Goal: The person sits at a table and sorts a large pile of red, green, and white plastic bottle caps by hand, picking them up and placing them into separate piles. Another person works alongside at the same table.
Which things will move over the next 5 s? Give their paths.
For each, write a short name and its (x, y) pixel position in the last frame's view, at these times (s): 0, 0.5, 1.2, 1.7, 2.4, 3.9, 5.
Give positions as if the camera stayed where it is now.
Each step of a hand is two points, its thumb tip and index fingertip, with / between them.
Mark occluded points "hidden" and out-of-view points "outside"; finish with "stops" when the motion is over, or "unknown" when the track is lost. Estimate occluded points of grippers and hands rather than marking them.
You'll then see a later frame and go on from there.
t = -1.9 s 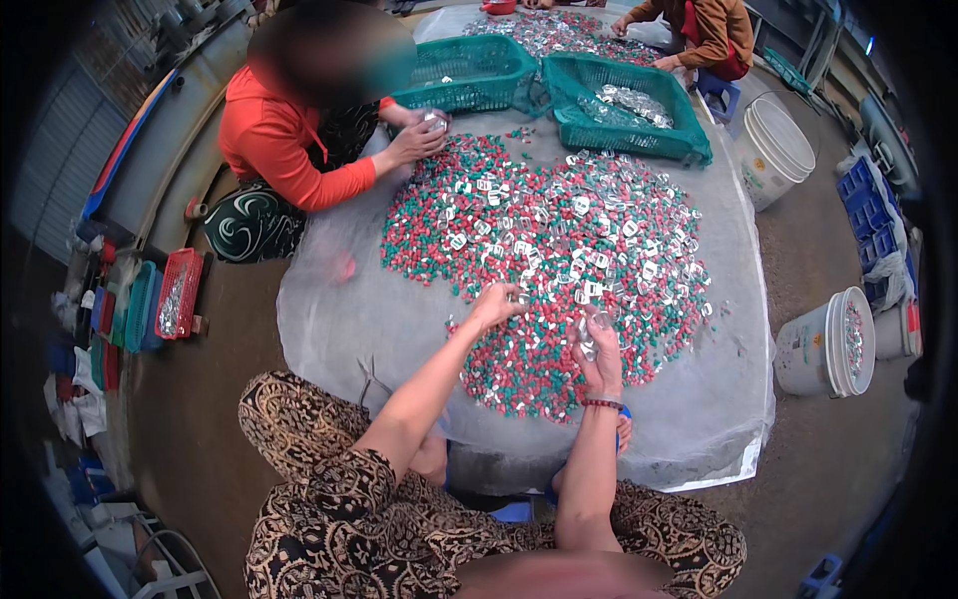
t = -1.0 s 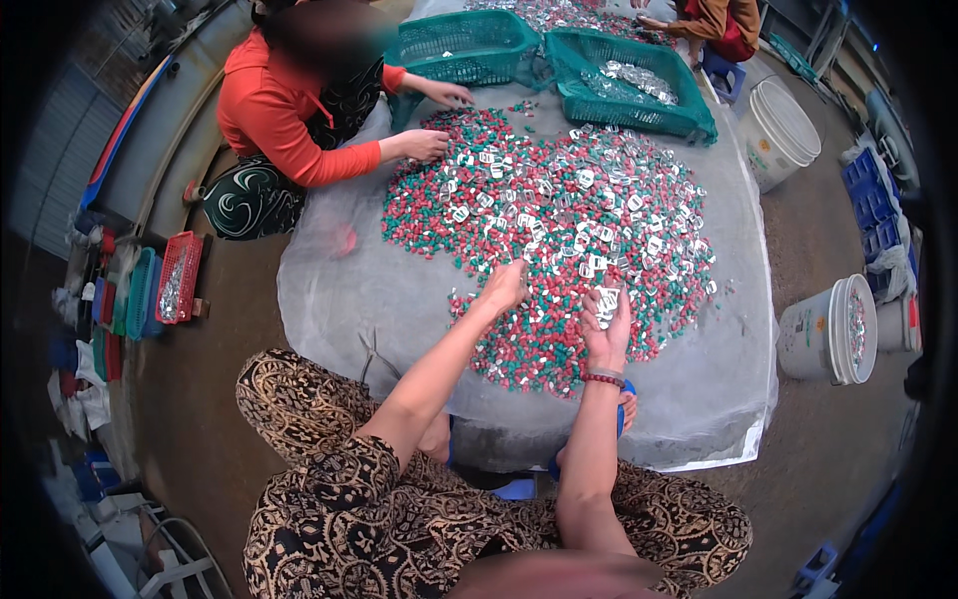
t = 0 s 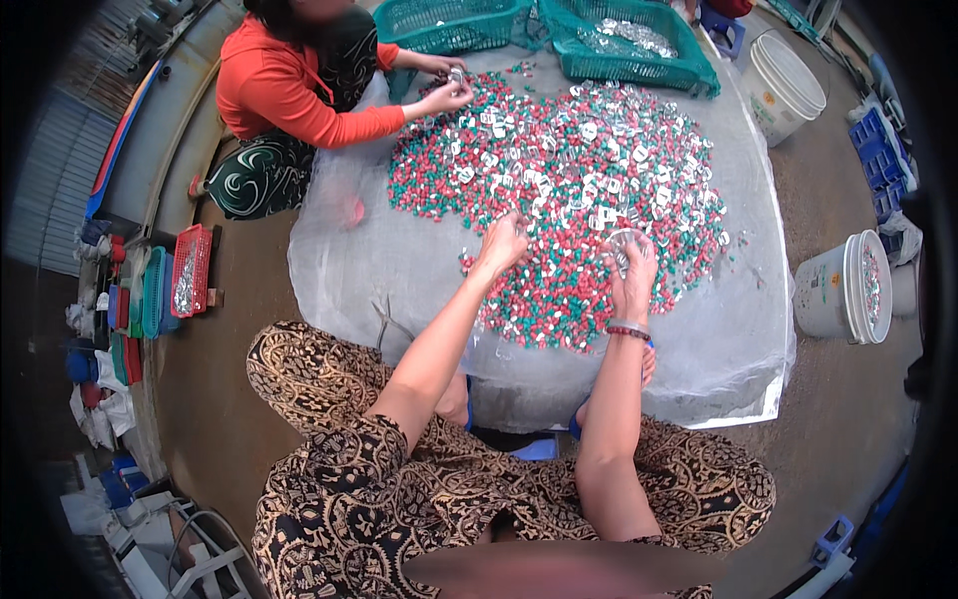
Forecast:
handful of silver buckles: (620, 253) (547, 275) (643, 266) (640, 247) (582, 249) (624, 273) (620, 266)
left hand: (519, 236)/(524, 224) (539, 253)/(559, 253) (599, 218)/(608, 211) (573, 262)/(578, 257) (529, 239)/(532, 233) (558, 226)/(542, 217) (507, 229)/(485, 233)
right hand: (629, 238)/(630, 229) (556, 241)/(556, 241) (636, 261)/(644, 249) (635, 251)/(648, 234) (577, 242)/(575, 232) (632, 260)/(629, 241) (623, 253)/(617, 236)

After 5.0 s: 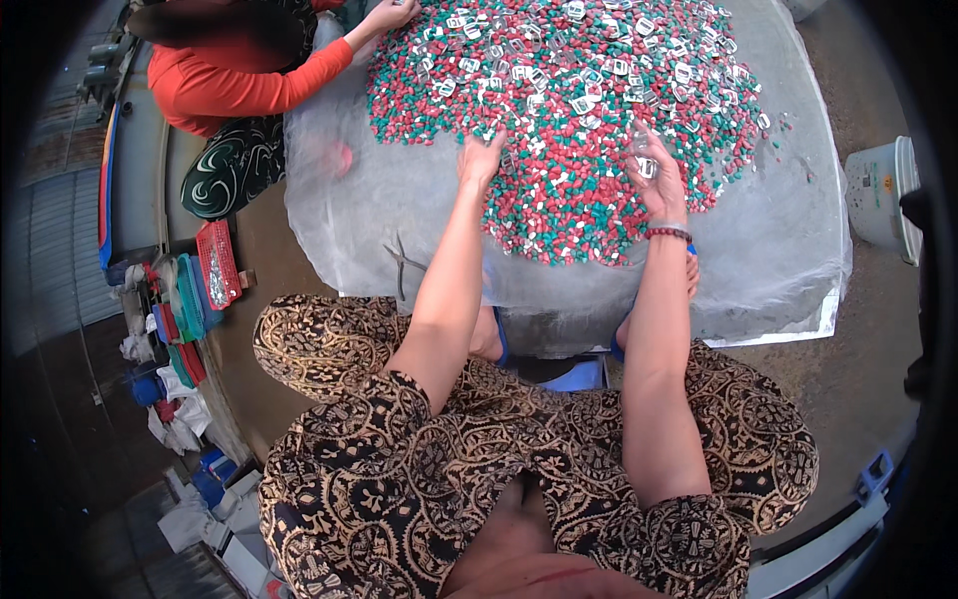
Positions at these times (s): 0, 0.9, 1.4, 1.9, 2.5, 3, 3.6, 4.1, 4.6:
handful of silver buckles: (644, 160) (597, 161) (613, 166) (669, 180) (658, 171) (647, 154) (566, 113) hidden hidden
left hand: (508, 135)/(487, 144) (549, 104)/(531, 97) (542, 129)/(543, 123) (497, 91)/(515, 96) (534, 105)/(532, 123) (542, 141)/(550, 135) (555, 90)/(574, 78) (599, 43)/(598, 36) (609, 166)/(606, 147)
right hand: (645, 146)/(635, 125) (589, 157)/(593, 152) (607, 145)/(606, 145) (687, 157)/(670, 157) (663, 159)/(658, 145) (640, 158)/(648, 153) (624, 119)/(630, 100) (681, 156)/(711, 133) (670, 94)/(718, 92)

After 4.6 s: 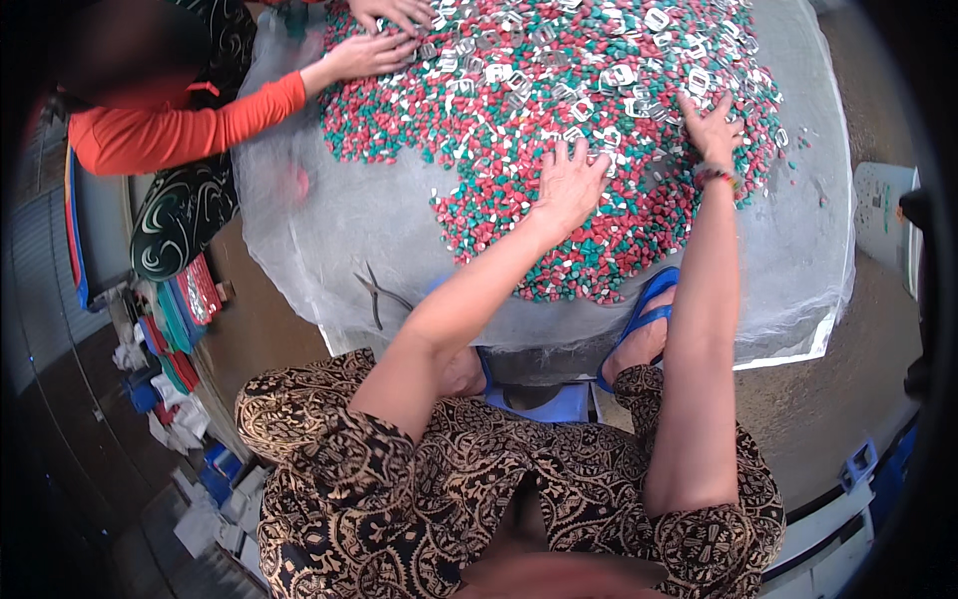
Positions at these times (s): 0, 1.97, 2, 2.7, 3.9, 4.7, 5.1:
handful of silver buckles: hidden (516, 192) (509, 199) (490, 176) hidden (474, 178) (480, 174)
left hand: (602, 181)/(599, 159) (522, 171)/(530, 176) (513, 173)/(526, 175) (518, 184)/(494, 187) (502, 149)/(501, 158) (474, 150)/(486, 155) (501, 174)/(489, 176)
right hand: (676, 96)/(731, 95) (599, 194)/(599, 175) (602, 193)/(602, 175) (561, 168)/(576, 143) (558, 194)/(558, 186) (597, 166)/(603, 150) (624, 171)/(621, 173)

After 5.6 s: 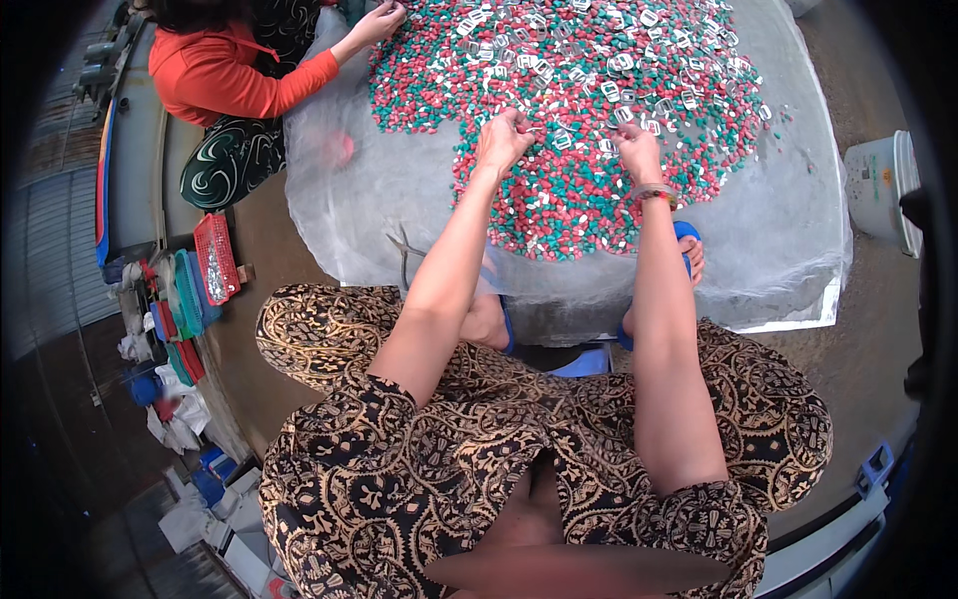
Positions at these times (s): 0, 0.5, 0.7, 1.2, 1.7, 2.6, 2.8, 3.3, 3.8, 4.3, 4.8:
silver metal buckle: hidden hidden hidden (416, 204) (416, 204) (416, 204) (416, 204) (416, 204) (440, 188) (523, 131) (550, 154)
handful of silver buckles: (506, 141) (504, 137) (504, 131) (551, 134) (636, 155) (639, 155) (620, 156) (605, 100) hidden hidden hidden
left hand: (535, 138)/(521, 129) (528, 144)/(510, 144) (507, 98)/(512, 113) (563, 137)/(544, 126) (552, 116)/(538, 112) (556, 165)/(551, 145) (545, 118)/(541, 116) (483, 134)/(472, 122) (455, 197)/(440, 190) (536, 127)/(541, 111) (458, 159)/(454, 152)
right hand: (614, 135)/(620, 125) (635, 122)/(621, 147) (620, 127)/(633, 145) (665, 136)/(659, 142) (659, 129)/(625, 110) (655, 139)/(641, 124) (635, 138)/(620, 123) (624, 86)/(608, 77) (654, 59)/(634, 58) (594, 120)/(561, 126) (570, 150)/(565, 147)

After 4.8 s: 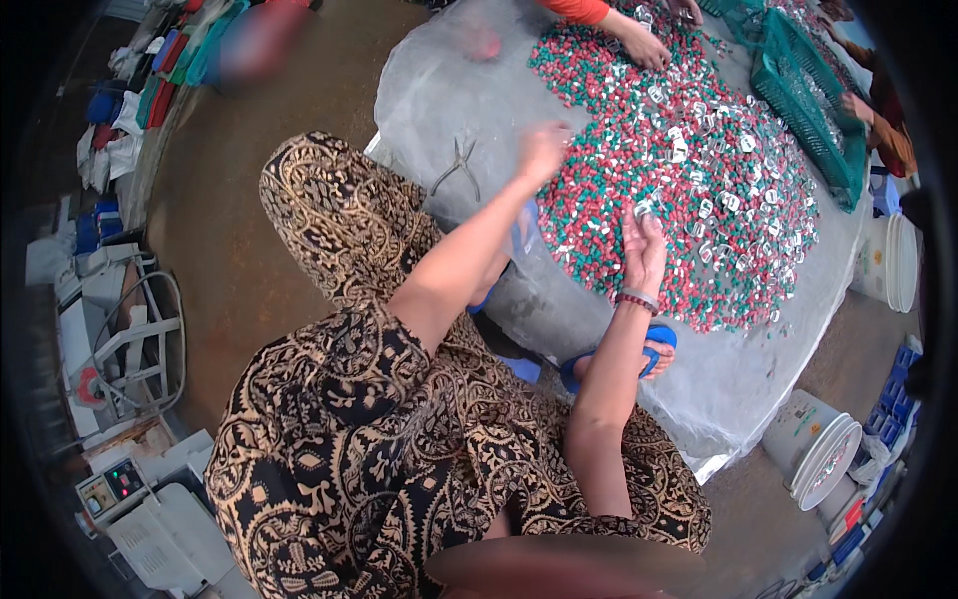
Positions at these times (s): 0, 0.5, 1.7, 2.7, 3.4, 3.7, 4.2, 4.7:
metal pliers: (461, 163) (462, 154) (776, 327) (756, 300) (751, 287) (753, 315) stops
silver metal buckle: (645, 210) (663, 204) (810, 337) (791, 313) (807, 325) (796, 340) (792, 315) (788, 313)
left hand: (567, 141)/(566, 132) (459, 163)/(445, 148) (776, 326)/(783, 315) (758, 308)/(758, 294) (755, 282)/(764, 271) (759, 307)/(762, 298) (754, 308)/(757, 299) (751, 307)/(743, 296)
right hand: (648, 217)/(647, 211) (661, 206)/(659, 198) (821, 336)/(808, 312) (800, 295)/(784, 295) (789, 314)/(792, 285) (794, 336)/(792, 319) (797, 314)/(792, 286) (791, 304)/(787, 287)

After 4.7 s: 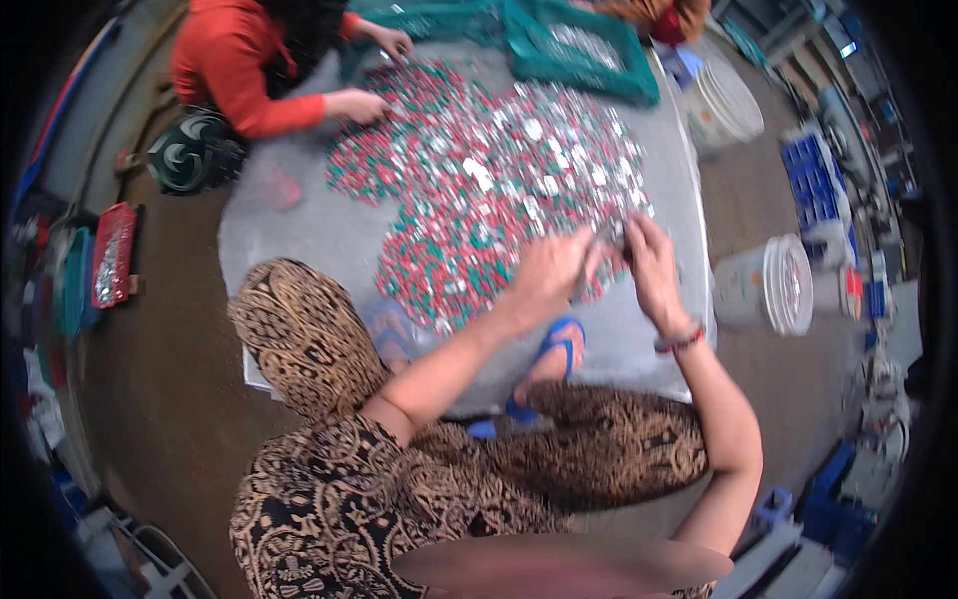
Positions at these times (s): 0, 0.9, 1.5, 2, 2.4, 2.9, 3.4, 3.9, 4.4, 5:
metal pliers: (588, 258) (602, 232) (414, 251) (332, 263) (341, 268) (355, 276) stops
silver metal buckle: (621, 235) (613, 201) (622, 152) hidden hidden hidden hidden hidden hidden hidden
small bunch of silver buckles: hidden hidden hidden hidden hidden hidden (541, 248) (553, 257) (563, 251) (562, 255)
left hand: (596, 254)/(584, 252) (589, 233)/(586, 217) (524, 183)/(527, 189) (334, 260)/(316, 268) (339, 280)/(308, 264) (530, 224)/(538, 203) (494, 223)/(491, 218) (508, 208)/(492, 203) (497, 205)/(486, 206) (490, 224)/(472, 217)
right hand: (627, 225)/(619, 215) (617, 186)/(605, 194) (618, 134)/(615, 140) (577, 200)/(574, 206) (562, 228)/(554, 221) (619, 227)/(612, 220) (544, 257)/(545, 243) (554, 247)/(550, 247) (576, 244)/(566, 247) (565, 244)/(557, 245)

